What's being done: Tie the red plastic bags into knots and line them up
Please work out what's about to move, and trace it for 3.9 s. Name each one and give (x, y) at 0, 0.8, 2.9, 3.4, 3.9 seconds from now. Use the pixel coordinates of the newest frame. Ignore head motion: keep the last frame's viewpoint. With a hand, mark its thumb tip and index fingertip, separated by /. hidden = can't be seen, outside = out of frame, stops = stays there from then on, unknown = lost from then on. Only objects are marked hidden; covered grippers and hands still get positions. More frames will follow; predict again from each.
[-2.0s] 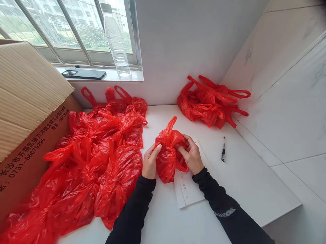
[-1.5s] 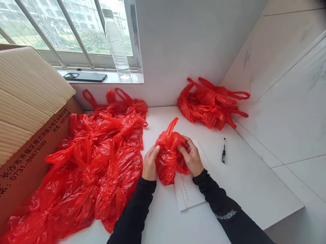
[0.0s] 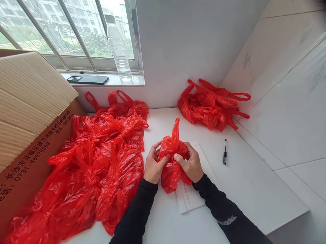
knotted red plastic bag: (173, 162) (174, 160) outside outside hidden

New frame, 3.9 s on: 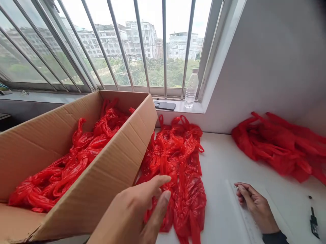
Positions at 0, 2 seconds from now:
left hand: (161, 194)/(161, 181) (127, 111)/(123, 108)

